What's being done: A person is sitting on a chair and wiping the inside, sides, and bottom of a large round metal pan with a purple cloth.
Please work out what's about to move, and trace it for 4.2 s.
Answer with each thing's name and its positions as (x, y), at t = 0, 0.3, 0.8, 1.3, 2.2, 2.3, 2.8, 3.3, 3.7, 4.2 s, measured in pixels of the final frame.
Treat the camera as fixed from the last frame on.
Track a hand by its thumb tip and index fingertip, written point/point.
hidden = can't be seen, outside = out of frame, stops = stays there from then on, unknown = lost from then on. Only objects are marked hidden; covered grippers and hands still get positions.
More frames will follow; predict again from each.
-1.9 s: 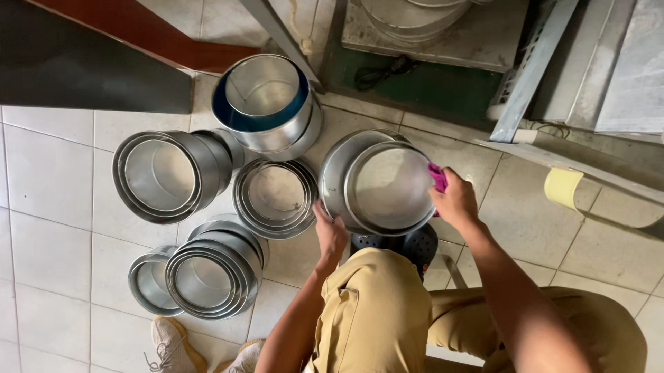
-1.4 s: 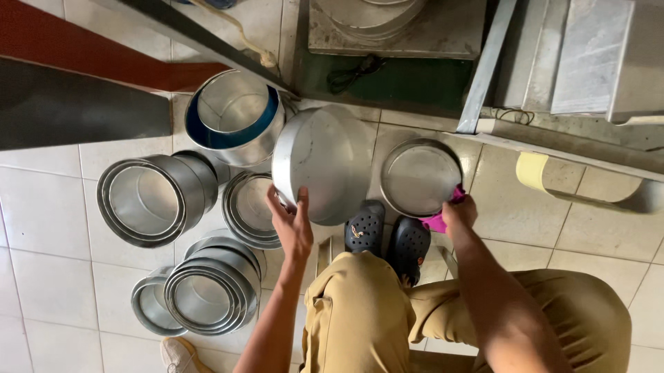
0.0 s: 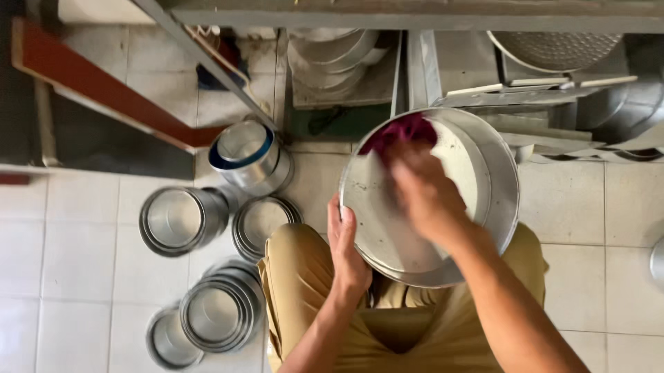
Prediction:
large round metal pan: (428, 197) (407, 202) (418, 196) (418, 213) (402, 209) (409, 213) (431, 236) (407, 220) (403, 264) (414, 252)
purple cloth: (400, 138) (384, 248) (357, 194) (404, 158) (410, 251) (409, 252) (382, 218) (429, 245) (411, 284) (428, 265)
left hand: (349, 216)/(355, 193) (357, 254)/(324, 230) (323, 226)/(339, 192) (324, 235)/(341, 211) (313, 242)/(327, 211) (325, 248)/(336, 219) (343, 251)/(359, 228) (315, 254)/(331, 224) (315, 293)/(328, 259) (319, 287)/(346, 244)
right hand: (415, 186)/(389, 155) (411, 276)/(388, 285) (369, 240)/(340, 226) (413, 194)/(386, 169) (418, 275)/(431, 252) (428, 259)/(434, 242) (394, 241)/(356, 234) (462, 252)/(451, 216) (437, 310)/(425, 282) (452, 268)/(446, 249)

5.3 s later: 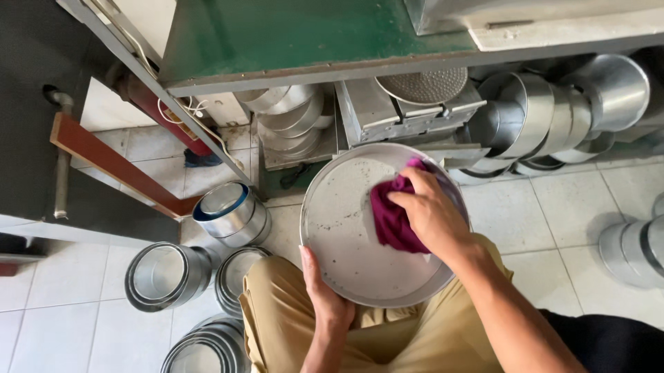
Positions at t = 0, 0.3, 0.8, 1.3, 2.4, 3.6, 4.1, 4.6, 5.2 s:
large round metal pan: (384, 225) (380, 224) (380, 216) (389, 215) (373, 211) (404, 226) (367, 220) (392, 226) (398, 229)
purple cloth: (397, 212) (349, 244) (398, 229) (346, 211) (410, 206) (341, 204) (404, 221) (333, 244) (341, 226)
left hand: (304, 255)/(321, 230) (296, 259)/(316, 233) (292, 252)/(297, 235) (302, 248)/(307, 228) (290, 241)/(299, 223) (323, 250)/(328, 233) (283, 256)/(290, 234) (315, 258)/(318, 235) (324, 260)/(326, 235)
right hand: (405, 207)/(390, 200) (355, 252)/(327, 242) (411, 242)/(391, 235) (348, 229)/(334, 199) (433, 242)/(421, 221) (347, 223)/(344, 218) (421, 237)/(418, 230) (337, 261)/(332, 254) (343, 248)/(335, 238)

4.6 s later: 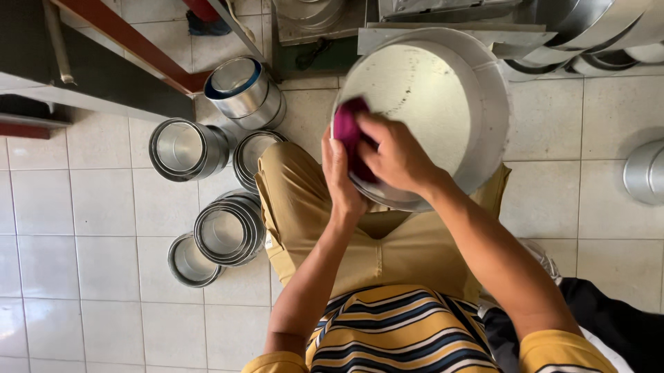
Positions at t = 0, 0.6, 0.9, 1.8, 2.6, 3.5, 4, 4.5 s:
large round metal pan: (420, 118) (427, 121) (381, 100) (369, 93) (376, 107) (374, 73) (368, 71) (360, 69)
purple cloth: (353, 133) (364, 113) (338, 163) (350, 178) (348, 184) (389, 147) (387, 150) (385, 144)
left hand: (333, 145)/(338, 121) (343, 147)/(346, 122) (300, 129)/(305, 104) (269, 107)/(271, 94) (278, 96)/(279, 87) (300, 106)/(255, 60) (299, 130)/(262, 91) (315, 133)/(261, 108)
right hand: (355, 150)/(350, 143) (363, 137)/(356, 126) (343, 207)/(345, 194) (362, 208)/(362, 192) (364, 201)/(349, 195) (391, 182)/(385, 169) (390, 177)/(384, 166) (372, 201)/(384, 164)

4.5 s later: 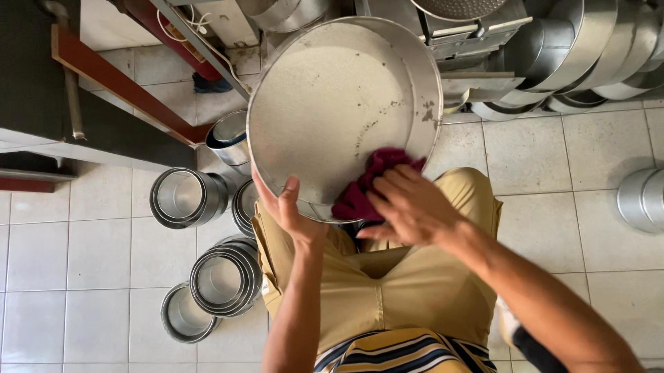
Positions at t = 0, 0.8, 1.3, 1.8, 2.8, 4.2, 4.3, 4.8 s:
large round metal pan: (344, 119) (351, 112) (361, 98) (358, 122) (370, 136) (380, 146) (379, 150) (379, 158)
purple cloth: (373, 184) (377, 180) (350, 185) (358, 198) (397, 145) (330, 176) (341, 191) (406, 202)
left hand: (306, 177)/(256, 157) (287, 161)/(247, 124) (293, 145)/(257, 115) (292, 156)/(266, 122) (301, 176)/(282, 148) (310, 182)/(298, 160) (311, 179)/(299, 158) (307, 167)/(299, 157)
right hand: (365, 239)/(374, 203) (372, 234)/(380, 195) (351, 216)/(349, 200) (366, 239)/(370, 216) (402, 172)/(391, 153) (346, 215)/(326, 207) (349, 231)/(338, 222) (414, 229)/(410, 236)

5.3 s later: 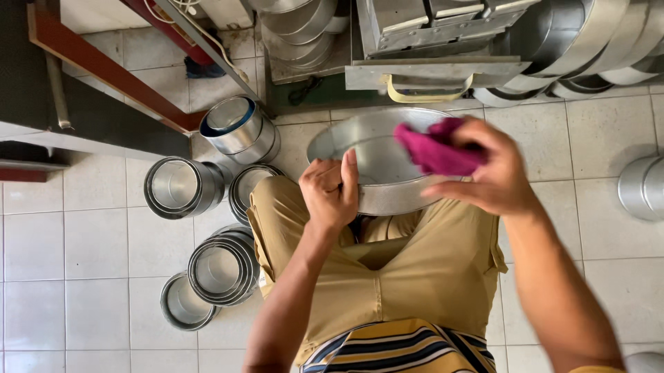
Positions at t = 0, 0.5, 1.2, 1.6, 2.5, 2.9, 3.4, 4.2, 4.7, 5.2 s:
large round metal pan: (386, 161) (377, 160) (382, 164) (368, 173) (369, 163) (387, 161) (364, 171) (372, 141) (375, 152) (361, 153)
purple cloth: (438, 148) (403, 165) (395, 172) (408, 167) (404, 164) (392, 171) (393, 157) (404, 145) (401, 162) (401, 158)
left hand: (353, 161)/(349, 201) (338, 172)/(350, 212) (332, 171)/(347, 208) (315, 180)/(325, 222) (341, 162)/(344, 203) (341, 153)/(349, 206) (312, 139)/(324, 203) (342, 137)/(348, 188) (336, 148)/(341, 195) (355, 150)/(338, 198)
right hand: (419, 202)/(446, 160) (419, 179)/(399, 152) (361, 211)/(346, 188) (417, 171)/(395, 164) (410, 174)/(387, 163) (379, 189)/(360, 169) (372, 174)/(359, 158) (381, 169)/(368, 163) (377, 188)/(362, 181) (403, 161)/(390, 160)

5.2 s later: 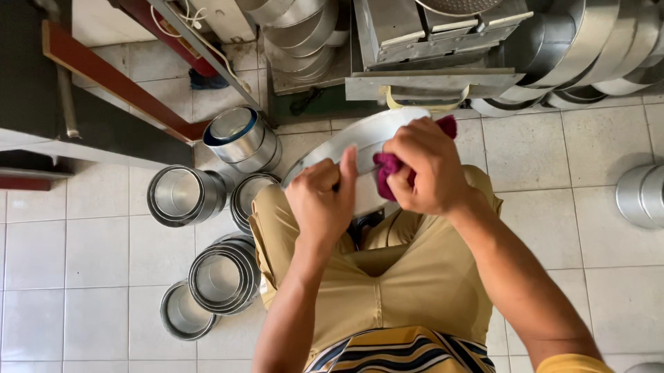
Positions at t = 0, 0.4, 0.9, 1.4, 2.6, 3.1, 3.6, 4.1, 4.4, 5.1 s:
large round metal pan: (361, 161) (363, 150) (369, 150) (372, 155) (381, 145) (383, 152) (374, 165) (358, 175) (358, 172) (370, 155)
left hand: (356, 158)/(339, 205) (332, 152)/(332, 208) (339, 156)/(335, 208) (343, 163)/(337, 211) (354, 139)/(353, 181) (348, 153)/(350, 199) (344, 151)/(342, 205) (298, 155)/(311, 215) (284, 168)/(301, 218) (337, 148)/(335, 193)
right hand: (402, 168)/(389, 167) (401, 166)/(377, 156) (377, 183)/(353, 164) (375, 193)/(353, 172) (391, 177)/(375, 162) (381, 189)/(363, 172) (368, 197)/(351, 180) (365, 185)/(356, 180) (399, 176)/(374, 165) (370, 184)/(352, 167)

